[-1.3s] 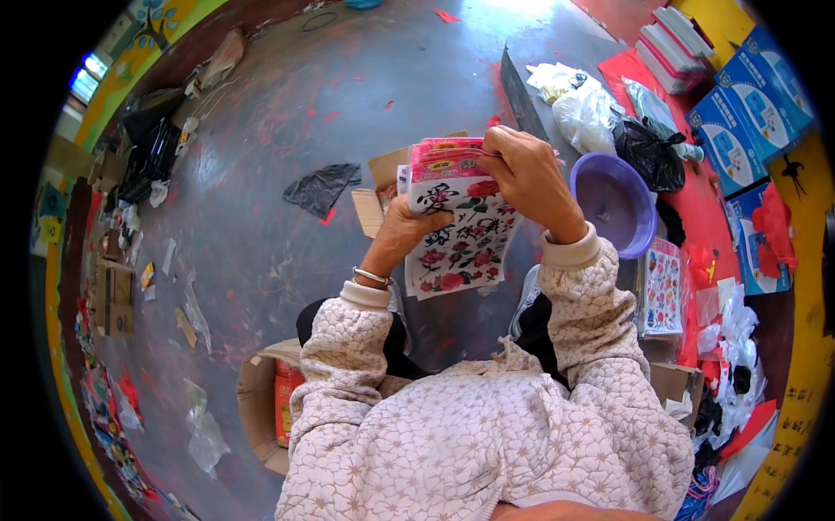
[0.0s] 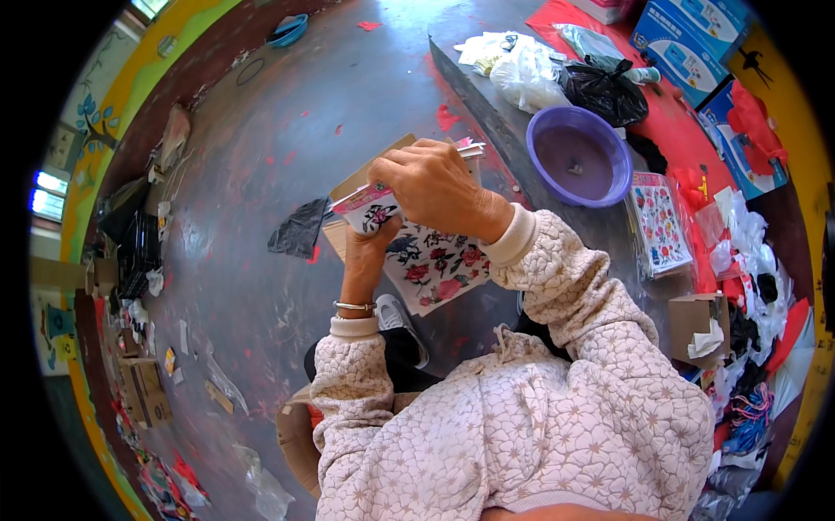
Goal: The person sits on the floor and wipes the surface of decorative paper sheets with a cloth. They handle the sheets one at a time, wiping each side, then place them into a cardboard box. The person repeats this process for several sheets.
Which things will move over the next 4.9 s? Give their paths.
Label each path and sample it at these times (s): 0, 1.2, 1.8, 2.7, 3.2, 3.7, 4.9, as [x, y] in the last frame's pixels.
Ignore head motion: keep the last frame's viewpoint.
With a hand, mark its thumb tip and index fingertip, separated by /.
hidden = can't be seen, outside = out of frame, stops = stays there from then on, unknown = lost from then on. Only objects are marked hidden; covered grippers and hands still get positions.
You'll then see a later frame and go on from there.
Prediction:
stack of floral sticker sheets with pink headers: [424, 237] [411, 219] [397, 224] [416, 235] stops
left hand: [401, 221]/[397, 209] [391, 217]/[384, 201] [390, 215]/[386, 200] [403, 223]/[399, 207] [407, 226]/[400, 207] [403, 225]/[398, 211] [390, 221]/[380, 199]
right hand: [388, 182]/[384, 179] [405, 133]/[402, 139] [390, 181]/[392, 168] [392, 172]/[404, 170] [394, 167]/[406, 168] [397, 159]/[411, 160] [396, 162]/[395, 164]

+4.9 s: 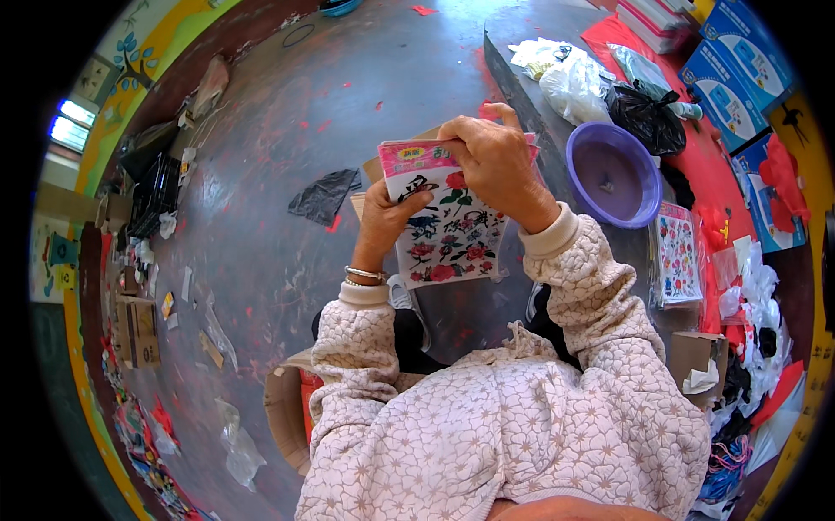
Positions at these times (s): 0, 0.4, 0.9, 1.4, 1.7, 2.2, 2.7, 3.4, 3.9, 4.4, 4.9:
stack of floral sticker sheets with pink headers: [451, 211] [459, 223] [452, 211] [450, 200] [449, 203] [392, 159] [384, 154] [415, 135] [443, 169] [460, 170] [455, 157]
left hand: [428, 197]/[421, 174] [417, 201]/[420, 177] [404, 183]/[408, 177] [402, 180]/[403, 169] [397, 169]/[400, 165] [315, 169]/[310, 158] [306, 173]/[308, 164] [338, 172]/[344, 156] [361, 195]/[364, 172] [389, 188]/[392, 175] [373, 190]/[371, 173]
right hand: [450, 138]/[448, 139] [452, 144]/[443, 145] [473, 112]/[486, 59] [465, 130]/[460, 142] [452, 137]/[446, 142] [520, 147]/[480, 145] [470, 149]/[449, 131] [495, 142]/[490, 128] [515, 160]/[507, 150] [519, 141]/[511, 148] [534, 141]/[523, 139]

